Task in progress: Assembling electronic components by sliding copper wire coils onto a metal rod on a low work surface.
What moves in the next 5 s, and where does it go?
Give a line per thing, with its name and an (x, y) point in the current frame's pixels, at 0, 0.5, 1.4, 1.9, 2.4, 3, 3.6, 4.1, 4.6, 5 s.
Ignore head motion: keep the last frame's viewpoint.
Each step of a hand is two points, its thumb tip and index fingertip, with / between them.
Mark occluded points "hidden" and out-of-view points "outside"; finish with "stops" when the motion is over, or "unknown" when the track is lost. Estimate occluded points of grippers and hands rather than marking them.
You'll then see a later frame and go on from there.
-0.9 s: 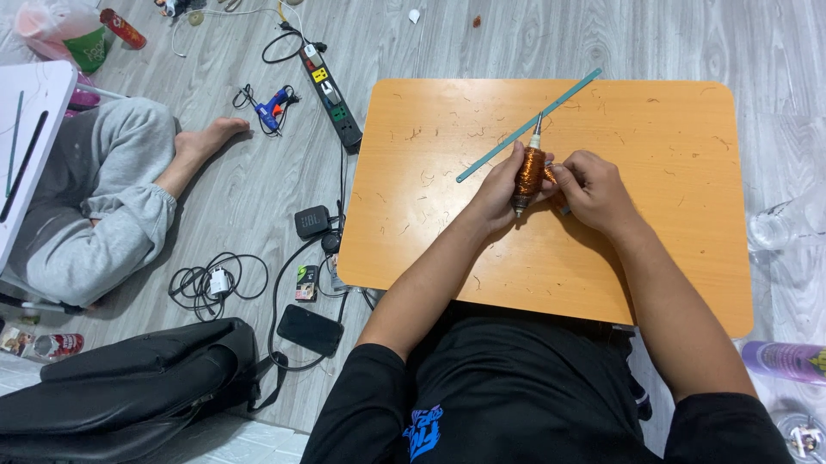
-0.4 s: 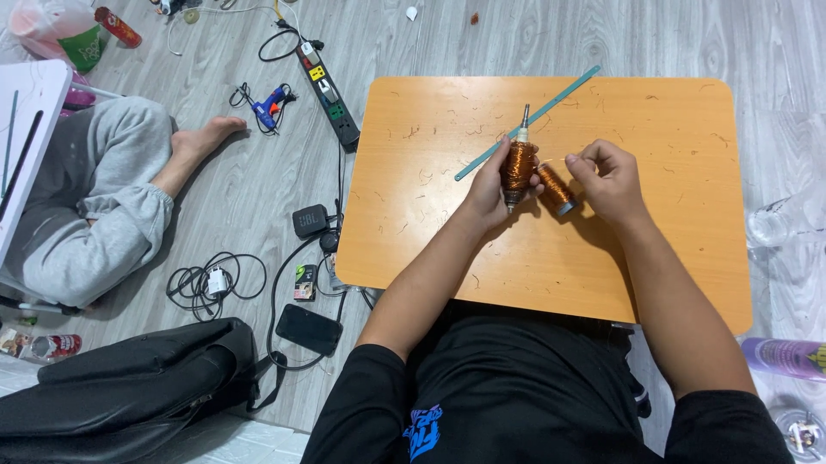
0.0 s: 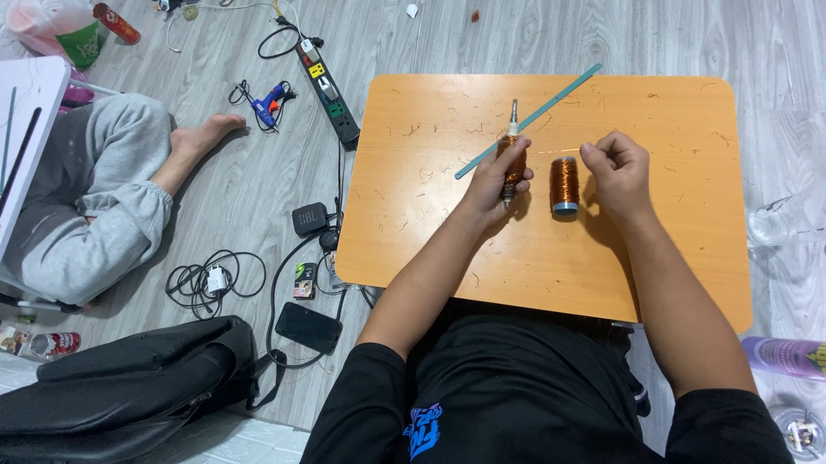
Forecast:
left hand: (522, 139)/(528, 142) (517, 135)/(528, 142) (513, 132)/(544, 153) (525, 142)/(535, 149) (499, 127)/(529, 143) (497, 129)/(525, 144) (509, 130)/(529, 134) (483, 123)/(525, 142) (502, 137)/(529, 157) (502, 147)/(517, 160)
right hand: (584, 143)/(595, 163) (566, 147)/(583, 170) (559, 152)/(572, 172) (556, 152)/(566, 169) (562, 149)/(571, 166) (557, 151)/(567, 171) (558, 151)/(567, 168) (555, 154)/(566, 167) (556, 161)/(568, 178) (552, 159)/(565, 175)

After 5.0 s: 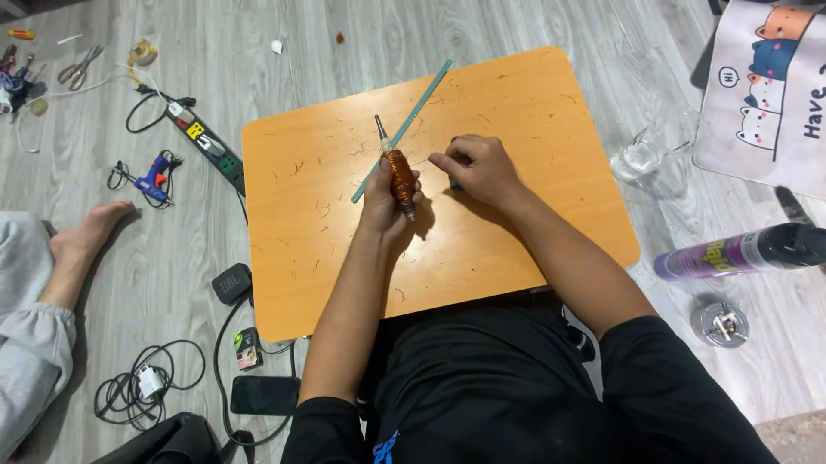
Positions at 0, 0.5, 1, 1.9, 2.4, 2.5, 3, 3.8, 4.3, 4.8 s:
metal rod wound with copper wire: (400, 175) (394, 165) (400, 162) (406, 160) (389, 164) (391, 164) (397, 158) (398, 160) (392, 162) (408, 163)
copper wire spool with blue ends: (457, 182) (460, 180) hidden hidden (478, 148) (478, 149) (490, 150) (511, 150) stops
left hand: (385, 156)/(406, 162) (386, 142)/(404, 148) (381, 137)/(405, 146) (394, 139)/(412, 137) (396, 144)/(399, 146) (397, 144)/(399, 143) (382, 136)/(402, 141) (383, 139)/(402, 140) (395, 143)/(394, 146) (382, 135)/(417, 145)
right hand: (431, 155)/(448, 166) (434, 152)/(452, 160) (438, 147)/(451, 157) (435, 152)/(458, 158) (447, 150)/(475, 151) (444, 150)/(473, 147) (452, 133)/(470, 139) (435, 155)/(444, 163) (448, 162)/(458, 163) (439, 148)/(452, 155)

